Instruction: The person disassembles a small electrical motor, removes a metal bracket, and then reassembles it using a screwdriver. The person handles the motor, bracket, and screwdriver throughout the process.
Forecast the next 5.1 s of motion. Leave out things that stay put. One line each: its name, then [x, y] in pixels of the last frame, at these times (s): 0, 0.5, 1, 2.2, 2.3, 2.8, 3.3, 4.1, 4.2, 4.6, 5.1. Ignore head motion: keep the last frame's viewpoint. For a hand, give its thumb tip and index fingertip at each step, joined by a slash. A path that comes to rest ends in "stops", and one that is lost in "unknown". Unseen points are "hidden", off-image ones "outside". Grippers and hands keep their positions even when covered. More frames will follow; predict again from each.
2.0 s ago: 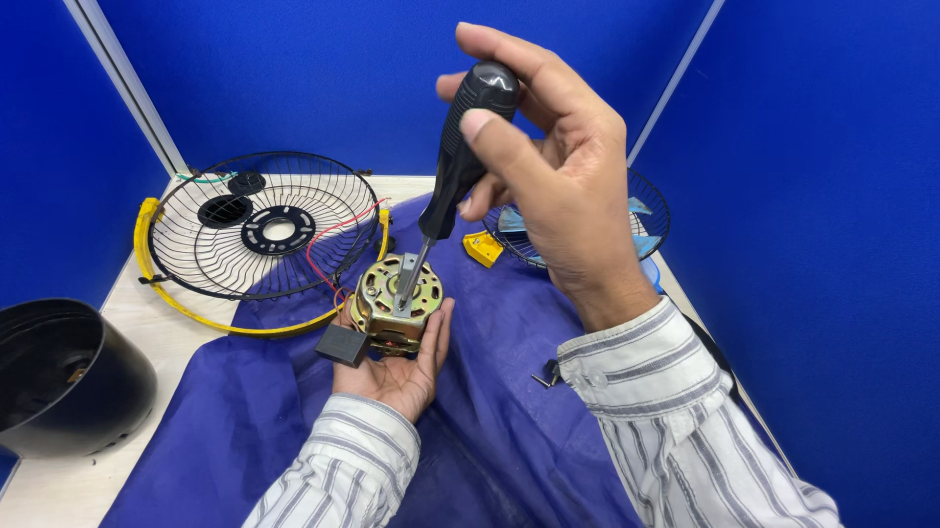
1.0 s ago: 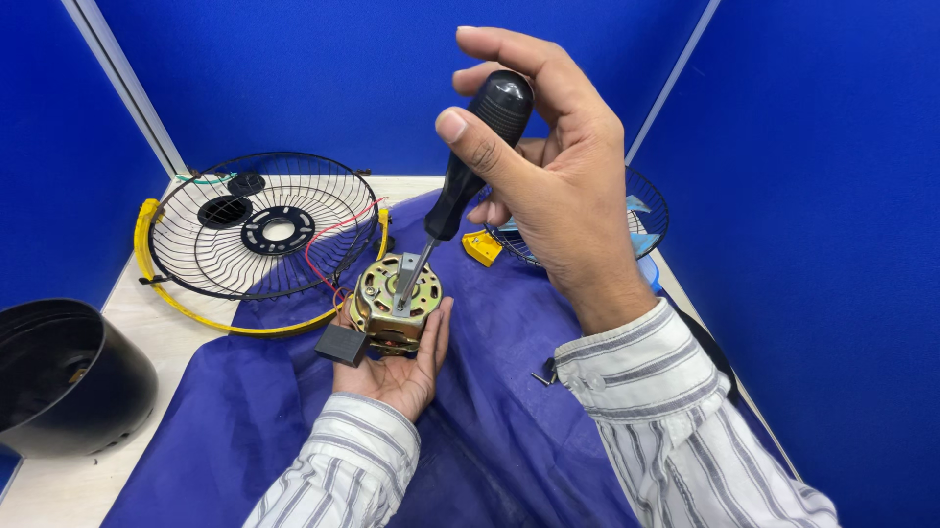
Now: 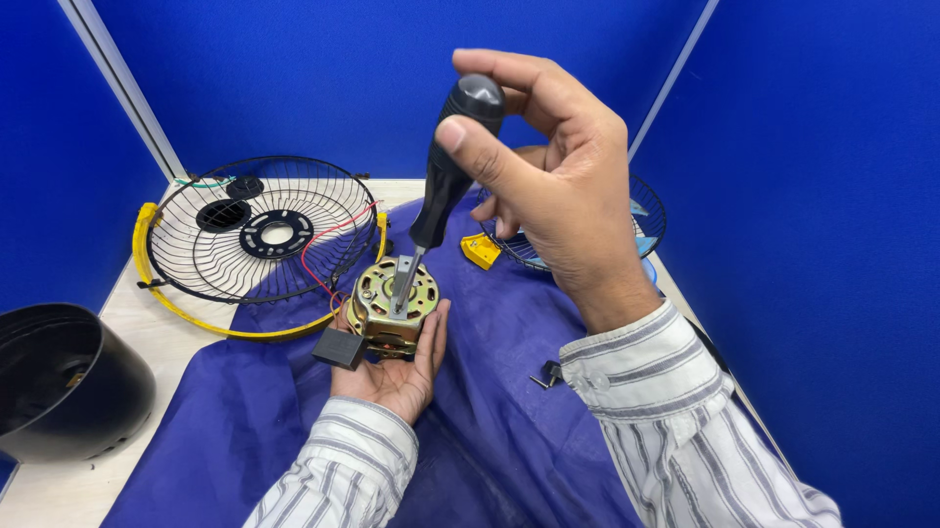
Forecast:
right hand: [459, 135]/[468, 58] [501, 111]/[459, 70] [460, 117]/[466, 46] [466, 123]/[458, 48] [454, 123]/[458, 49] [430, 137]/[461, 70] [450, 135]/[450, 57] [464, 130]/[464, 57] [459, 134]/[466, 61] [435, 141]/[471, 47] [428, 144]/[453, 65]

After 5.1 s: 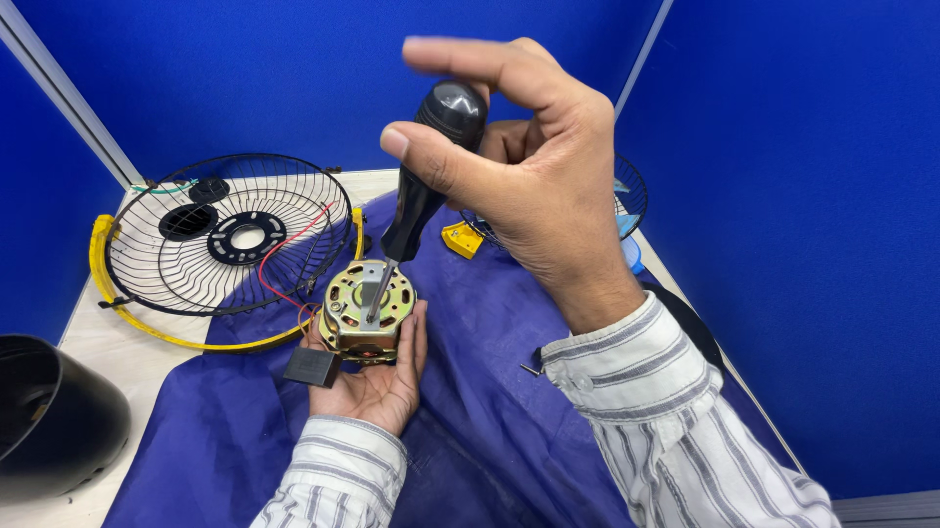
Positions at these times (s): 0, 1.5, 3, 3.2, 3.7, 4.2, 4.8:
black-handled screwdriver: [417, 198] [416, 188] [399, 187] [398, 186] [398, 183] [398, 185] [419, 192]
right hand: [391, 141]/[411, 50] [440, 119]/[411, 26] [429, 123]/[415, 58] [428, 124]/[414, 58] [417, 127]/[416, 59] [409, 127]/[424, 62] [407, 120]/[426, 65]

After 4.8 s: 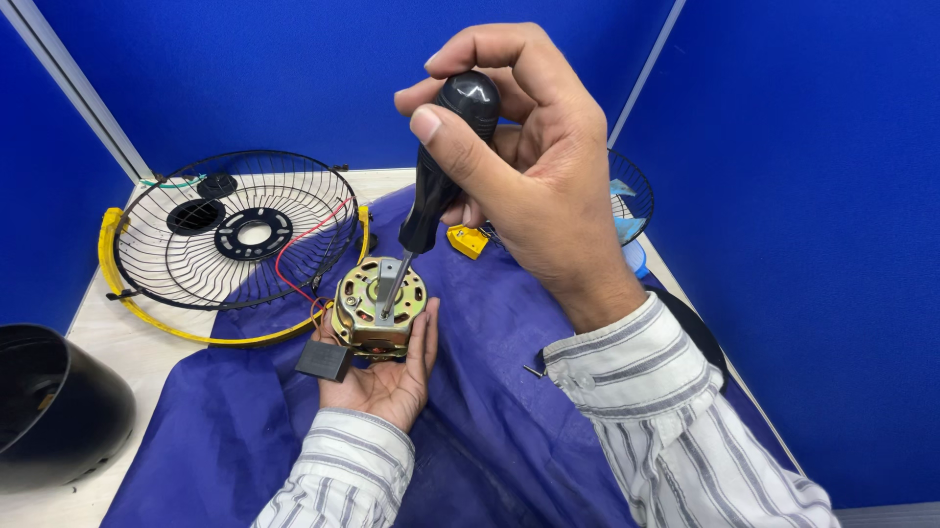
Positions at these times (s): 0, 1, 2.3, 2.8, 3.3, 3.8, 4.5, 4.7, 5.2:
brass-colored electric fan motor: [379, 305] [378, 306] [376, 306] [398, 311] [399, 310] [386, 307] stops
black-handled screwdriver: [435, 191] [421, 185] [445, 191] [447, 197] [467, 199] [468, 204] [461, 205] [457, 202] [453, 193]
left hand: [320, 309]/[388, 291] [323, 308]/[392, 292] [321, 308]/[389, 290] [344, 308]/[399, 296] [346, 307]/[407, 294] [332, 306]/[399, 291] stops
right hand: [426, 118]/[447, 64] [426, 134]/[430, 44] [457, 140]/[450, 70] [436, 131]/[424, 83] [491, 147]/[459, 81] [492, 151]/[489, 101] [450, 150]/[518, 119] [442, 136]/[511, 107] [506, 119]/[463, 63]

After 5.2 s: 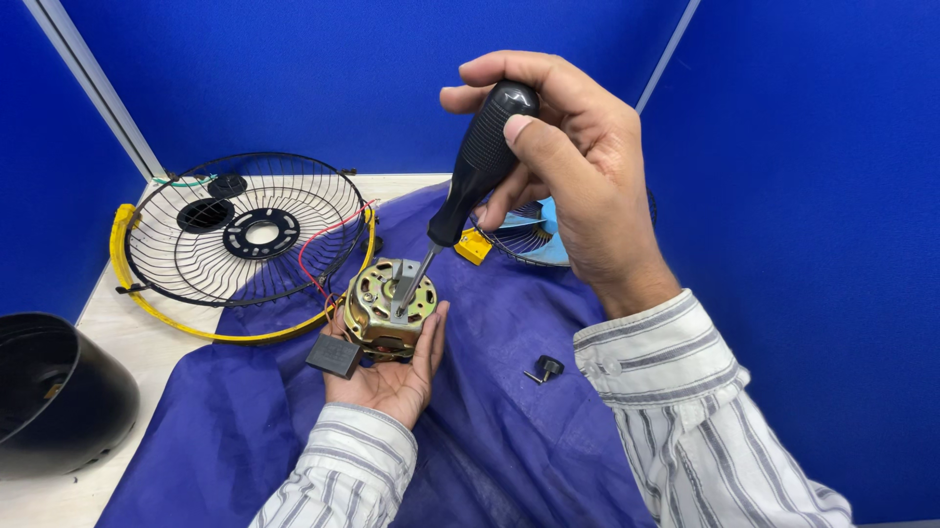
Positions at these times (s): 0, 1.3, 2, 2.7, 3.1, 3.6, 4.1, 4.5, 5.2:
brass-colored electric fan motor: [389, 307] [380, 304] [379, 304] [380, 307] [382, 308] [377, 306] [372, 304] [389, 306] [401, 322]
black-handled screwdriver: [464, 197] [450, 187] [454, 194] [450, 193] [445, 193] [443, 190] [453, 197] [451, 192] [552, 251]
left hand: [335, 305]/[400, 292] [327, 306]/[397, 291] [323, 308]/[395, 291] [326, 310]/[399, 294] [326, 310]/[396, 294] [321, 310]/[391, 291] [315, 311]/[389, 290] [335, 309]/[394, 294] [353, 310]/[394, 305]
right hand: [517, 128]/[478, 74] [484, 116]/[480, 54] [519, 126]/[466, 50] [455, 125]/[472, 69] [504, 121]/[456, 55] [447, 125]/[483, 78] [498, 139]/[450, 82] [478, 124]/[446, 84] [595, 180]/[620, 202]

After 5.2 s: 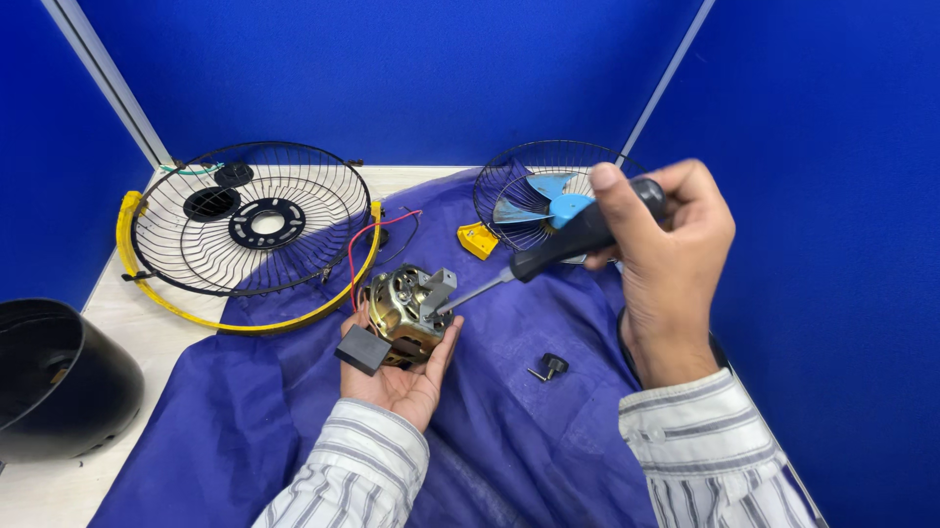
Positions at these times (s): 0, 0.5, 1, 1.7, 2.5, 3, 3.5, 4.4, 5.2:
brass-colored electric fan motor: [405, 314] [404, 332] [397, 341] [411, 356] [397, 358] [393, 366] [387, 358] [388, 355] [386, 346]
black-handled screwdriver: [561, 245] [582, 312] [553, 326] [534, 323] [503, 330] stops
left hand: [357, 302]/[399, 297] [360, 321]/[390, 316] [391, 321]/[386, 337] [419, 351]/[382, 354] [378, 364]/[364, 363] [374, 374]/[360, 374] [371, 372]/[354, 369] [371, 374]/[357, 360] [373, 366]/[352, 346]
right hand: [609, 173]/[634, 196] [636, 298]/[625, 321] [571, 340]/[595, 345] [542, 348]/[561, 339] [423, 368]/[433, 322] [420, 373]/[429, 335] [418, 367]/[430, 328] [412, 365]/[426, 324] [407, 356]/[425, 317]

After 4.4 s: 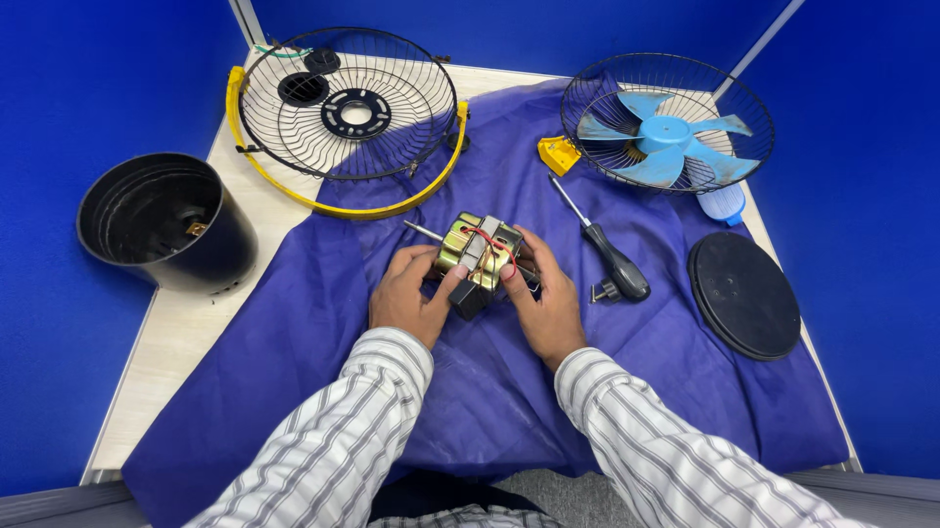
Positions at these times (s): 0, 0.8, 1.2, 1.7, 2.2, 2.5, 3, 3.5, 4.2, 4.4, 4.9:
brass-colored electric fan motor: [479, 254] [478, 245] [477, 245] [480, 245] [476, 257] [478, 264] [486, 247] [511, 211] [500, 215] stops
left hand: [463, 269]/[447, 255] [465, 262]/[444, 240] [462, 264]/[440, 240] [460, 265]/[446, 230] [460, 284]/[448, 234] [457, 294]/[453, 235] [454, 293]/[410, 202] [458, 287]/[413, 202] [430, 266]/[403, 205] [347, 244]/[327, 197] [234, 285]/[208, 274]
right hand: [504, 267]/[516, 230] [502, 258]/[516, 223] [500, 259]/[516, 223] [497, 265]/[512, 223] [516, 248]/[505, 219] [475, 259]/[475, 214] [480, 261]/[500, 195] [486, 232]/[544, 173] [468, 250]/[519, 167] [467, 249]/[514, 174] [468, 250]/[514, 177]

